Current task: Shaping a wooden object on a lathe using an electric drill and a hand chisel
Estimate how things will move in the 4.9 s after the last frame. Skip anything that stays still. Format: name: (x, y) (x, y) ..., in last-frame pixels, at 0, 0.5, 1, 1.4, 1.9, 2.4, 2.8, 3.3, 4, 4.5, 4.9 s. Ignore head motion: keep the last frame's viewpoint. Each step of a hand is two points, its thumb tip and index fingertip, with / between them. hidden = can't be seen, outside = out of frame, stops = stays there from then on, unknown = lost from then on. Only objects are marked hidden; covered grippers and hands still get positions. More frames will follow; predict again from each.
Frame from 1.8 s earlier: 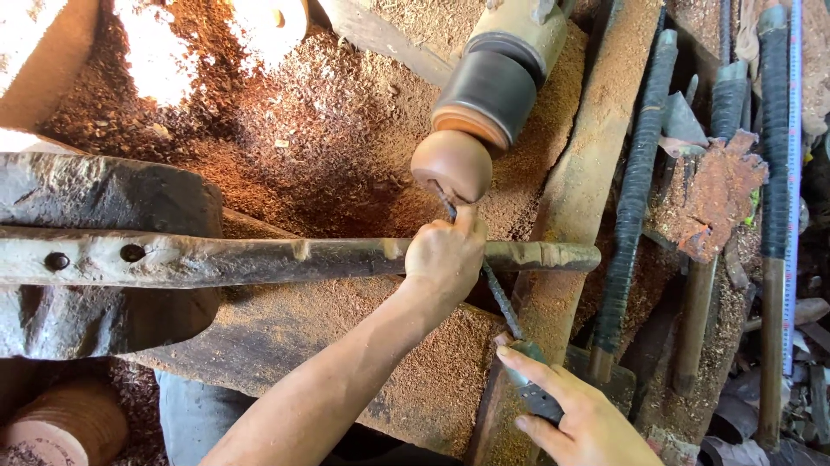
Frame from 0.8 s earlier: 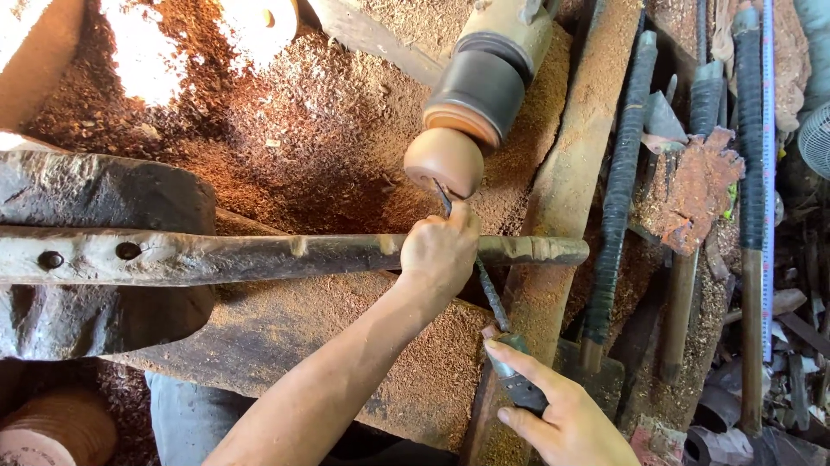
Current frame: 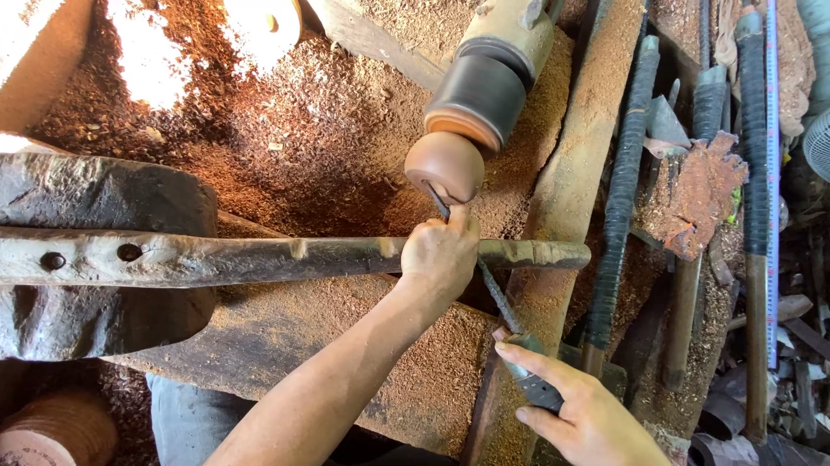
long chisel with black wrapped handle: (519, 344) (500, 348) (502, 348) (507, 348) (516, 344) (504, 347) (499, 348) (507, 345) (523, 343) (520, 342) (503, 347)
right hand: (518, 412)/(498, 346) (488, 419)/(477, 345) (492, 417)/(480, 351) (503, 416)/(486, 349) (516, 412)/(496, 348) (492, 415)/(479, 348) (486, 415)/(478, 349) (503, 413)/(488, 353) (524, 410)/(497, 346) (520, 411)/(500, 348) (494, 413)/(482, 350)

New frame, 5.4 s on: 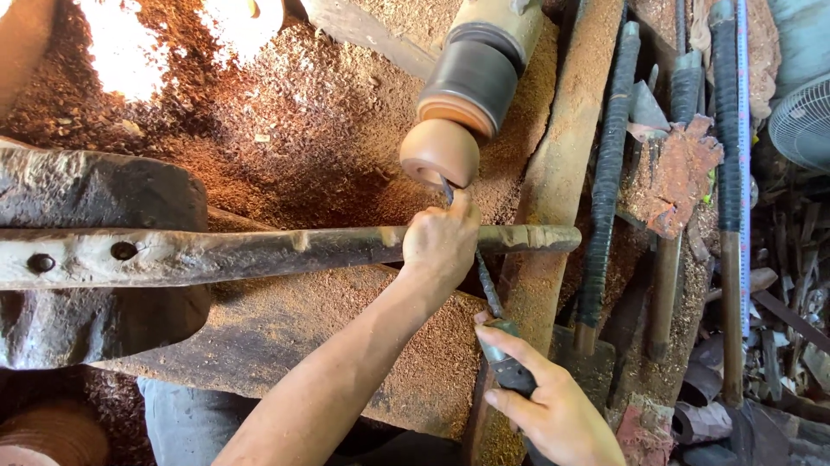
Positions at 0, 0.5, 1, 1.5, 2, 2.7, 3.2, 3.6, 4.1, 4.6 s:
long chisel with black wrapped handle: (498, 330) (504, 328) (510, 325) (555, 402) outside outside outside (485, 450) (476, 385) (455, 346)
notched wooden tool rest bar: (283, 251) (282, 250) (282, 250) (281, 247) (249, 246) (247, 247) (247, 247) (246, 260) (242, 246) (232, 229)
left hand: (462, 235)/(466, 210) (463, 234)/(465, 210) (460, 231)/(462, 212) (441, 238)/(469, 218) (357, 261)/(352, 259) (407, 226)/(427, 198) (389, 221)/(428, 196) (433, 295)/(401, 267) (427, 272)/(473, 254) (435, 250)/(466, 227)
right hand: (487, 393)/(477, 332) (499, 393)/(486, 332) (511, 389)/(493, 331) outside/(533, 395) outside outside outside outside/(486, 436) outside/(490, 379) (473, 457)/(485, 412)

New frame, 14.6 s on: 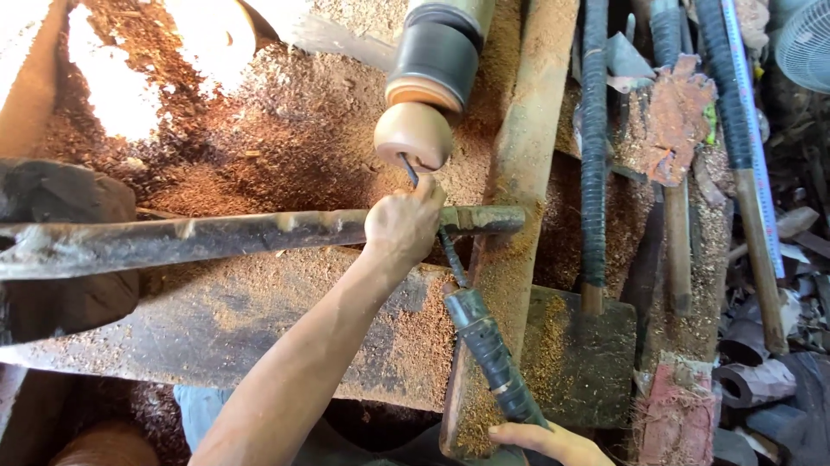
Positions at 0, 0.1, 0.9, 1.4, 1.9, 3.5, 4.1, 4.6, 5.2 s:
long chisel with black wrapped handle: (466, 304) (466, 303) (446, 307) (450, 304) (457, 301) (453, 300) (462, 301) (467, 299) (474, 298)
right hand: outside/(490, 431) outside/(491, 431) outside/(447, 434) outside/(456, 436) outside/(471, 438) unknown

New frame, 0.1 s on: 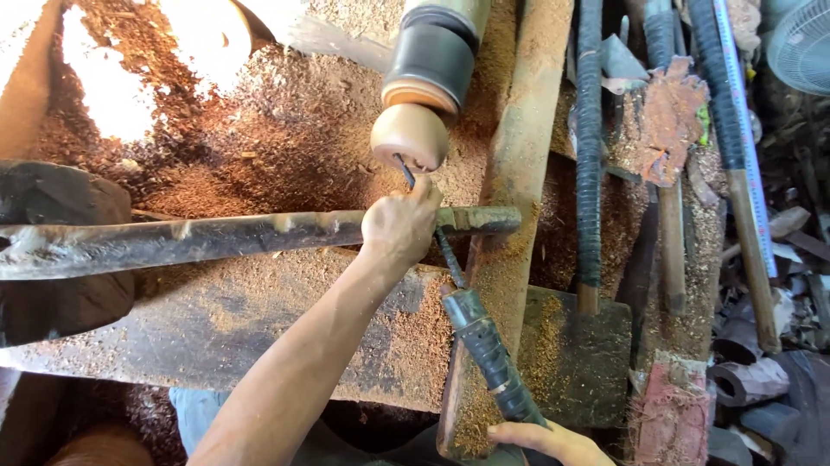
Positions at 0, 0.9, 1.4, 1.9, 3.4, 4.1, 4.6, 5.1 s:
long chisel with black wrapped handle: (463, 304) (444, 309) (447, 305) (455, 303) (451, 302) (459, 302) (465, 301) (472, 299)
right hand: outside/(489, 433) outside/(445, 435) outside/(454, 437) outside/(469, 439) unknown

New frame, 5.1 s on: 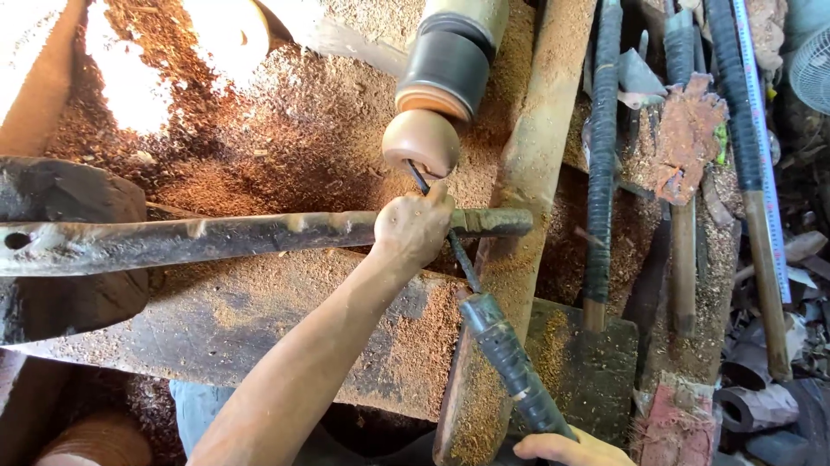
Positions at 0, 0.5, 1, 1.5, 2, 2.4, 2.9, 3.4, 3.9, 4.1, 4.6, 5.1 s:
long chisel with black wrapped handle: (480, 309) (468, 309) (456, 308) (458, 306) (463, 308) (465, 307) (471, 312) (476, 309) (483, 308) (479, 307) (459, 308) (454, 309)
right hand: outside/(514, 452) outside/(480, 443) unknown

